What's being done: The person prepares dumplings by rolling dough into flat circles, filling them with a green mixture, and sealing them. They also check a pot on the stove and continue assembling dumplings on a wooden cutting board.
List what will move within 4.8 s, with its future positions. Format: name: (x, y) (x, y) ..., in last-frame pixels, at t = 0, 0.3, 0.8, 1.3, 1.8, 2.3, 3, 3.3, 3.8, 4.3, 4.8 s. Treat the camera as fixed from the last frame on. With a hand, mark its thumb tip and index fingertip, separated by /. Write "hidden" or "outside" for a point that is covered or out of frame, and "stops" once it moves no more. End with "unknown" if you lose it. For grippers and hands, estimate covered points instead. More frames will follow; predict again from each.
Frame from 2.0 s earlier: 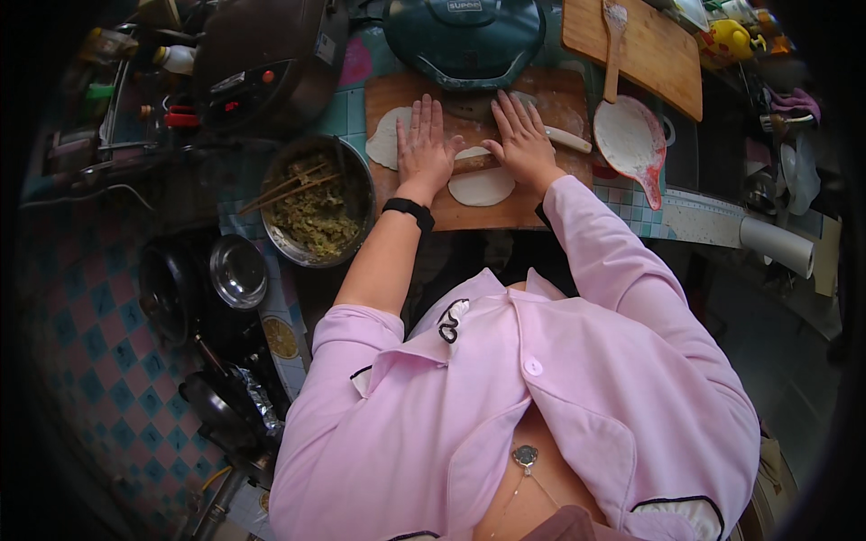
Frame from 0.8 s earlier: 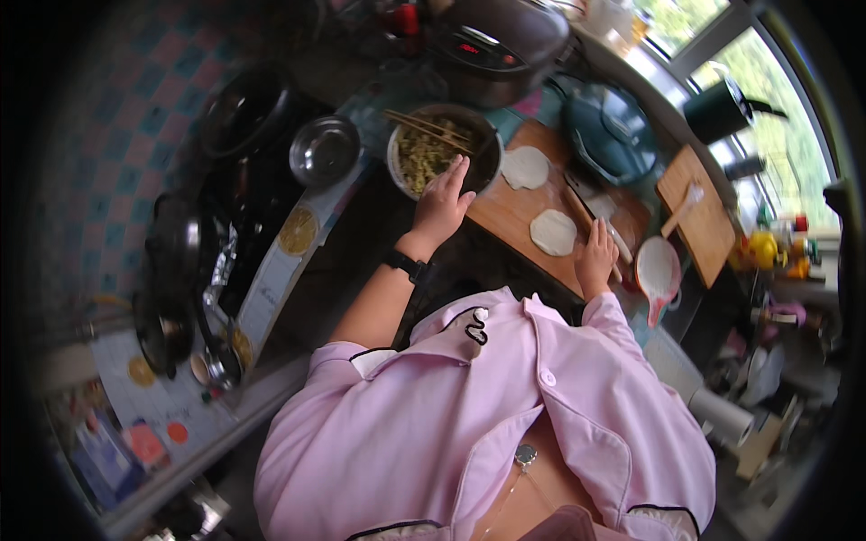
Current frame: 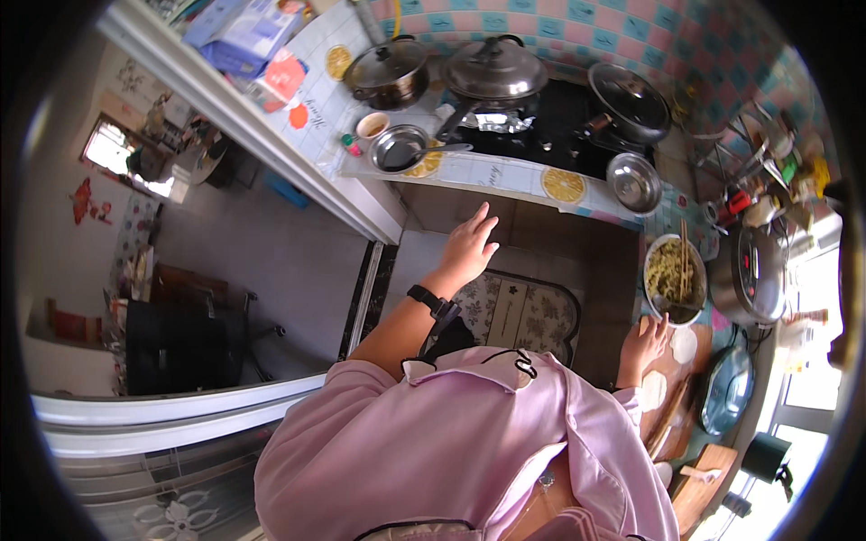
black spatula: (451, 147) (451, 147) (451, 147) (439, 153) (529, 133) (573, 82) (559, 61) (534, 48) (529, 61) (502, 52) (515, 62)
steel wok lid with black knob: (494, 70) (494, 70) (494, 70) (494, 70) (494, 70) (495, 74) (471, 22) (405, 32) (395, 53) (393, 49) (403, 44)
left hand: (494, 245)/(493, 220) (421, 223)/(416, 205) (334, 228)/(330, 220) (367, 164)/(360, 156) (426, 70)/(419, 61) (502, 68)/(481, 50) (439, 38)/(441, 38) (396, 57)/(410, 56) (381, 78)/(396, 76) (381, 73)/(395, 71) (389, 67)/(404, 66)
right hand: (638, 326)/(651, 315) (567, 240)/(574, 224) (513, 148)/(518, 146) (472, 156)/(471, 166) (591, 168)/(585, 181) (620, 150)/(607, 155) (590, 102)/(593, 100) (559, 65)/(560, 67) (549, 65)/(557, 71) (525, 60)/(530, 60) (561, 77)/(552, 76)

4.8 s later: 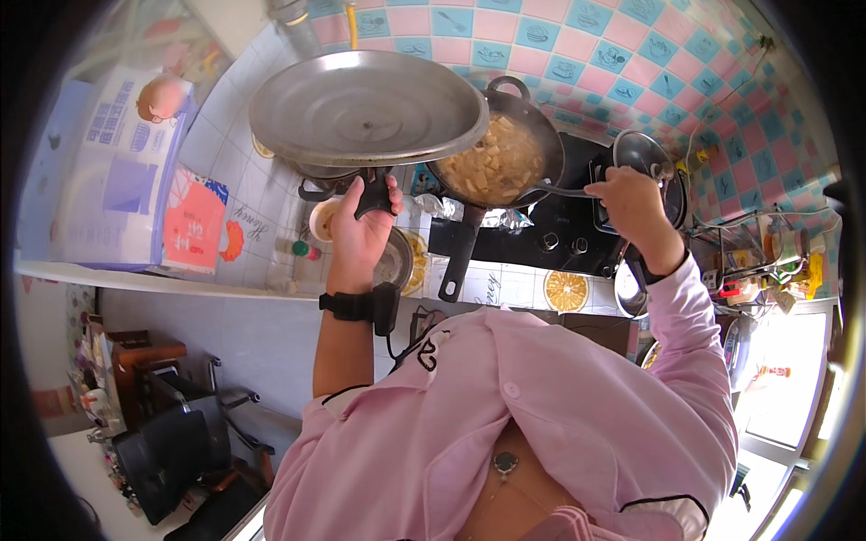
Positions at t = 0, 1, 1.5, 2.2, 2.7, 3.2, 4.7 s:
black spatula: (562, 192) (504, 144) (510, 165) (535, 157) (512, 200) (504, 164) (574, 275)
steel wok lid with black knob: (368, 108) (363, 101) (356, 108) (356, 111) (366, 109) (358, 111) (498, 148)
left hand: (357, 178)/(380, 173) (350, 174)/(375, 165) (345, 181)/(371, 172) (342, 183)/(364, 175) (349, 179)/(374, 173) (341, 182)/(364, 177) (487, 150)/(479, 119)
right hand: (604, 199)/(592, 192) (525, 169)/(515, 154) (549, 198)/(533, 176) (565, 197)/(561, 178) (538, 219)/(532, 209) (523, 189)/(524, 176) (596, 308)/(585, 299)

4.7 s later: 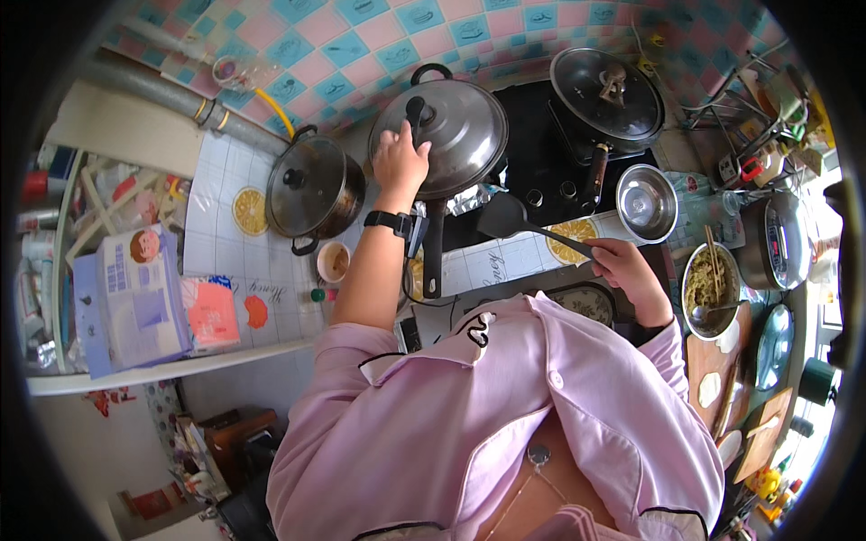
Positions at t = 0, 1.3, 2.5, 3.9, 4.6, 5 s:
wooden rolling pin: (731, 392) (731, 392) (731, 392) (691, 418) (696, 413) (703, 401)
black spatula: (539, 230) (449, 258) stops
left hand: (426, 145)/(405, 122) (407, 275)/(398, 249) (699, 335)/(702, 325) (705, 373)/(707, 366) (701, 376)/(704, 370) (697, 369)/(698, 361)
right hand: (594, 250)/(582, 245) (548, 276)/(543, 270) (697, 385)/(704, 385) (686, 421)/(693, 412) (695, 402)/(714, 396) (712, 379)/(730, 376)

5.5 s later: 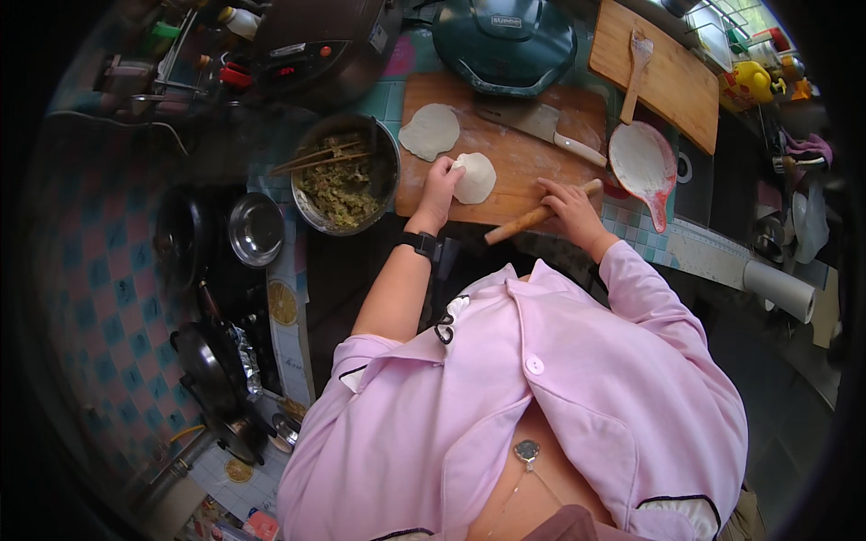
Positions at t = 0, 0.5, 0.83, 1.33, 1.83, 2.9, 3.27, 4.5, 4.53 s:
wooden rolling pin: (544, 212) (565, 148) stops
round dough wrapper: (471, 179) (448, 156) (357, 174) (277, 221) (220, 239) (295, 203) (303, 205) (321, 173) (321, 173)
metal spoon: (375, 153) (375, 153) (374, 159) (372, 169) (403, 161) (404, 189) (403, 182) (314, 186) (313, 186)
left hand: (459, 166)/(462, 166) (424, 147)/(430, 128) (325, 179)/(335, 153) (241, 238)/(266, 197) (187, 252)/(208, 211) (276, 198)/(286, 183) (283, 199)/(294, 184) (287, 169)/(317, 147) (286, 168)/(317, 146)
right hand: (550, 217)/(545, 197) (490, 146)/(491, 140) (363, 145)/(368, 140) (349, 132)/(346, 125) (400, 139)/(404, 138) (402, 179)/(407, 175) (401, 162)/(407, 160) (340, 208)/(317, 199) (340, 214)/(314, 206)

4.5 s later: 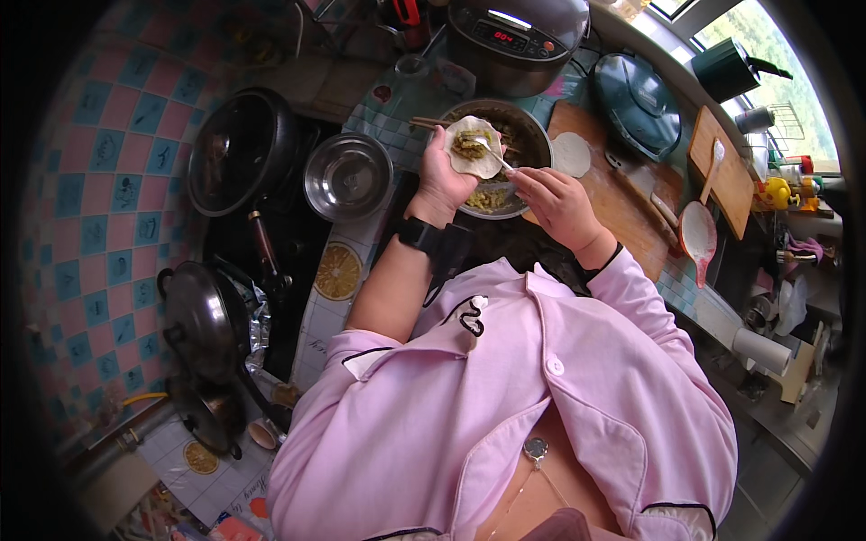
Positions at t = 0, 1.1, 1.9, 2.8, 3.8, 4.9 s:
round dough wrapper: (474, 146) (471, 148) (450, 147) (504, 170) (510, 180) (554, 152)
metal spoon: (495, 154) (514, 145) (527, 189) hidden hidden (552, 186)
left hand: (437, 124)/(481, 119) (430, 123)/(478, 117) (409, 126)/(451, 113) (480, 136)/(523, 143) (524, 201)/(519, 169) (561, 171)/(558, 136)
right hand: (524, 193)/(509, 174) (577, 143)/(557, 143) (554, 176)/(556, 163) (522, 179)/(524, 168) (520, 175)/(513, 165) (579, 160)/(587, 150)

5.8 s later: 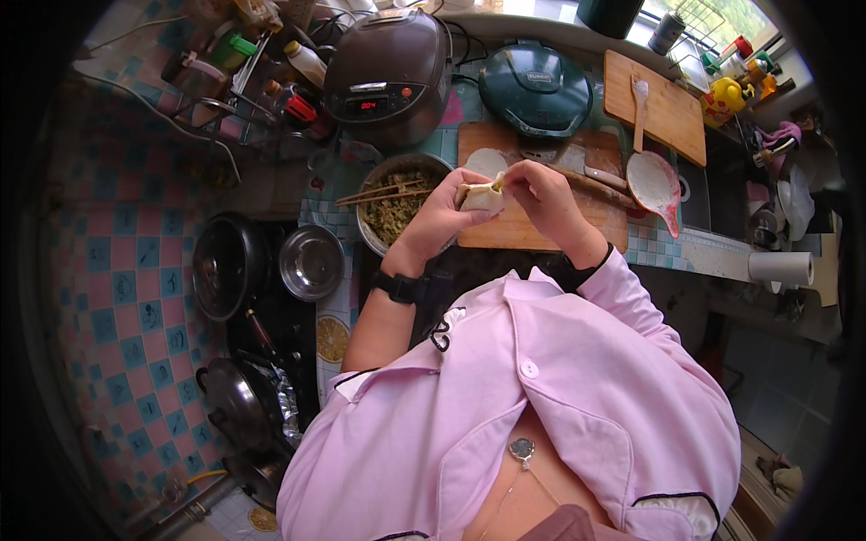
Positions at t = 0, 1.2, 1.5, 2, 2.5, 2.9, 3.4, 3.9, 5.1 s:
round dough wrapper: (482, 197) (487, 175) (459, 162) (471, 187) (469, 188) (471, 196) (472, 214) (473, 216) (486, 196)
left hand: (494, 213)/(489, 183) (499, 185)/(477, 138) (446, 150)/(465, 137) (456, 167)/(484, 157) (442, 166)/(473, 172) (441, 167)/(478, 177) (449, 166)/(487, 186) (454, 166)/(485, 188) (461, 159)/(501, 171)
right hand: (509, 188)/(510, 178) (511, 171)/(517, 168) (486, 185)/(480, 163) (488, 186)/(488, 171) (493, 182)/(492, 170) (495, 190)/(493, 176) (496, 206)/(490, 199) (492, 214)/(480, 202) (485, 202)/(485, 180)

